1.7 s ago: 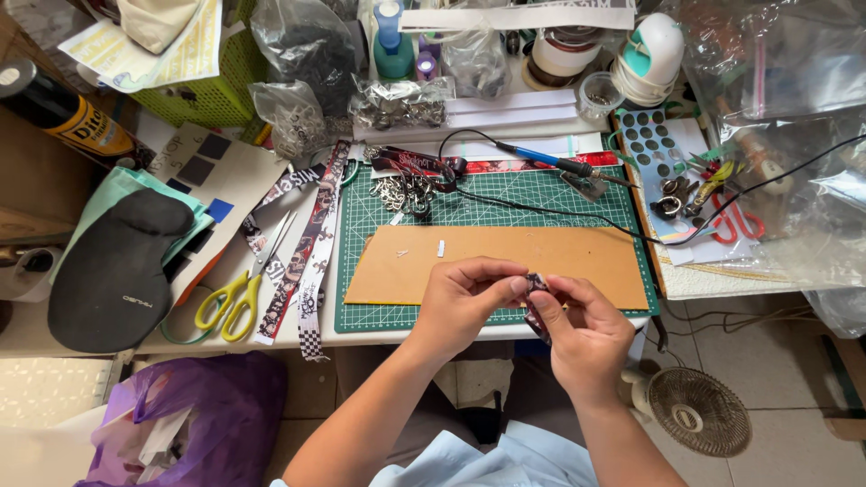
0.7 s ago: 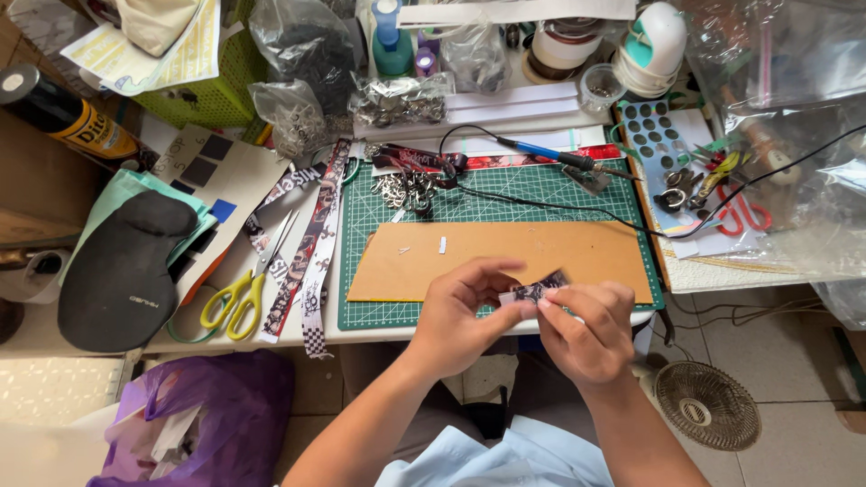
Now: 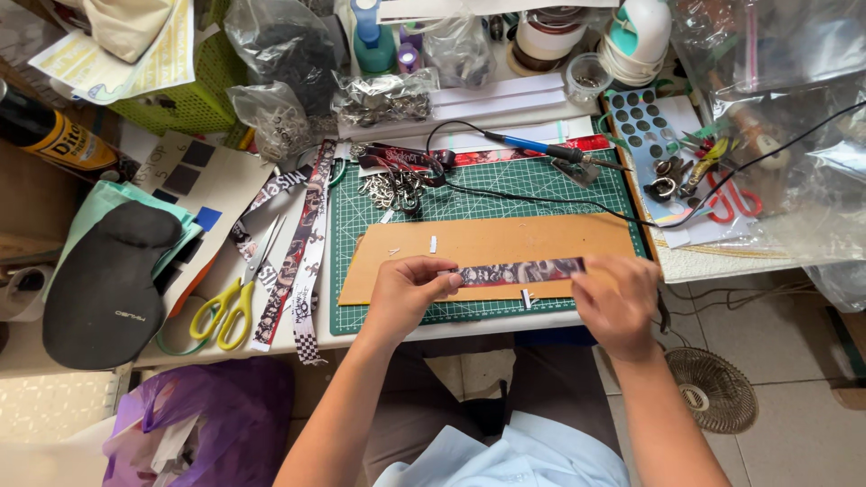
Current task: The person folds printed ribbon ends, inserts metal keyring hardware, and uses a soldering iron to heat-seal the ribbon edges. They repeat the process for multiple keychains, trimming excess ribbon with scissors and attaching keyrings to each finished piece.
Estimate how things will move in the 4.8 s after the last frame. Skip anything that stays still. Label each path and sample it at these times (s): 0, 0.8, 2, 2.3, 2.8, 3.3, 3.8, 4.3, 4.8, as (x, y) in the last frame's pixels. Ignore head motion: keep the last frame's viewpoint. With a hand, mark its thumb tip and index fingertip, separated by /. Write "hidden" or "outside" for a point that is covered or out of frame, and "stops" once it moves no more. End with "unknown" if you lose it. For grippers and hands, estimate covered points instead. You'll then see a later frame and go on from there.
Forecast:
black, red and white printed ribbon: (521, 272) (474, 284) (546, 310) (587, 341) (582, 314) (572, 314) (523, 310) (513, 242) (564, 253)
left hand: (455, 276)/(456, 267) (414, 281)/(411, 265) (462, 327)/(461, 274) (546, 348)/(563, 314) (513, 327)/(528, 311) (486, 334)/(494, 325) (429, 320)/(439, 311) (472, 300)/(476, 289) (517, 296)/(519, 286)
right hand: (577, 275)/(580, 277) (520, 290)/(508, 272) (571, 321)/(578, 352) (633, 336)/(629, 359) (650, 297)/(629, 302) (636, 242)/(600, 281) (557, 330)/(571, 277) (539, 243)/(549, 237) (595, 210)/(571, 201)

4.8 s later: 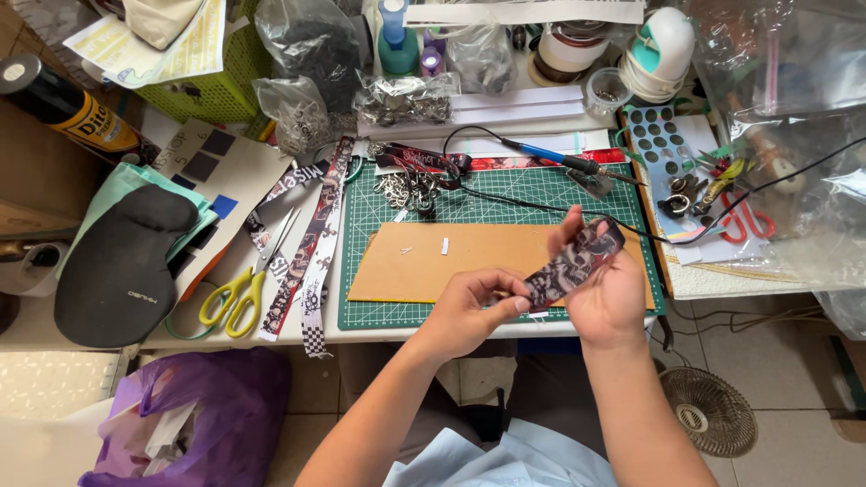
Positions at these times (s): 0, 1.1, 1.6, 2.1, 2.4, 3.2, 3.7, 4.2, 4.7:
black, red and white printed ribbon: (575, 264) (508, 284) (527, 272) (513, 272) (549, 272) (572, 250) (547, 313) (548, 312) (542, 304)
silver metal keyring clasp: hidden hidden hidden hidden hidden (516, 233) (532, 282) (536, 291) (540, 297)
left hand: (526, 304)/(528, 294) (488, 285)/(490, 267) (471, 264)/(466, 248) (509, 273)/(500, 248) (393, 204)/(396, 198) (502, 241)/(500, 230) (547, 303)/(541, 255) (545, 312)/(543, 268) (533, 318)/(535, 282)
right hand: (609, 224)/(585, 213) (513, 302)/(514, 287) (580, 273)/(569, 248) (518, 273)/(508, 259) (539, 254)/(529, 248) (563, 245)/(569, 234) (555, 283)/(561, 275) (549, 293)/(554, 285) (553, 304)/(554, 300)

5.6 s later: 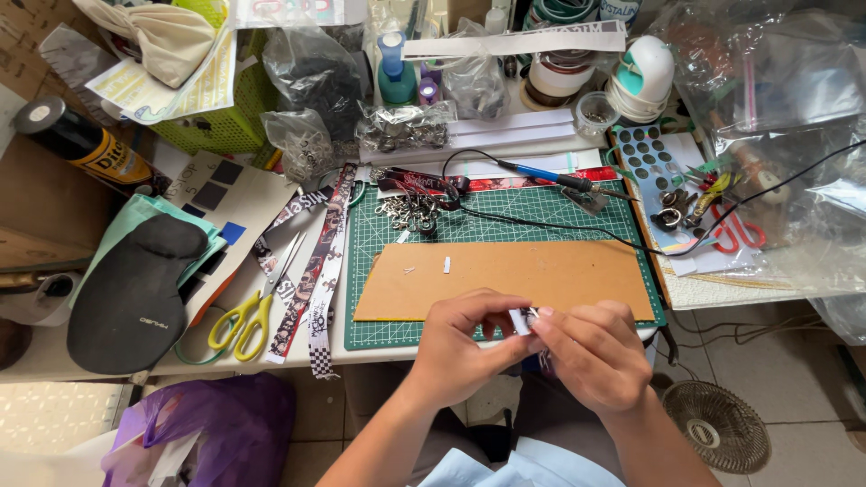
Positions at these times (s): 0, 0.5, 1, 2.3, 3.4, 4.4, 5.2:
black, red and white printed ribbon: (530, 326) (538, 330) (535, 345) (539, 357) (527, 352) (538, 341) (538, 339)
silver metal keyring clasp: (540, 322) (536, 327) hidden (524, 377) (521, 369) hidden (542, 351)
left hand: (535, 343)/(532, 305) (515, 352)/(527, 337) (509, 366)/(517, 352) (512, 367)/(527, 347) (512, 361)/(514, 346) (527, 348)/(525, 335) (525, 347)/(533, 336)
right hand: (544, 325)/(542, 320) (548, 326)/(549, 324) (549, 347)/(555, 344) (543, 360)/(546, 353) (545, 351)/(530, 340) (546, 338)/(542, 328) (550, 338)/(548, 329)

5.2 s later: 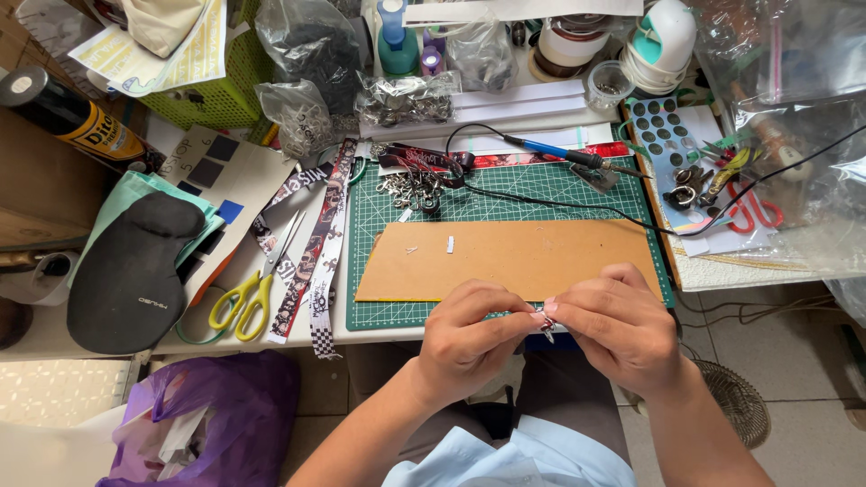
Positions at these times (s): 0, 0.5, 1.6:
black, red and white printed ribbon: (544, 319) (543, 327) (549, 354)
silver metal keyring clasp: (548, 331) (526, 355) (543, 388)
left hand: (530, 327)/(540, 317) (527, 342)/(535, 336) (540, 358)/(530, 338)
right hand: (557, 318)/(555, 309) (557, 332)/(553, 316) (560, 365)/(549, 352)

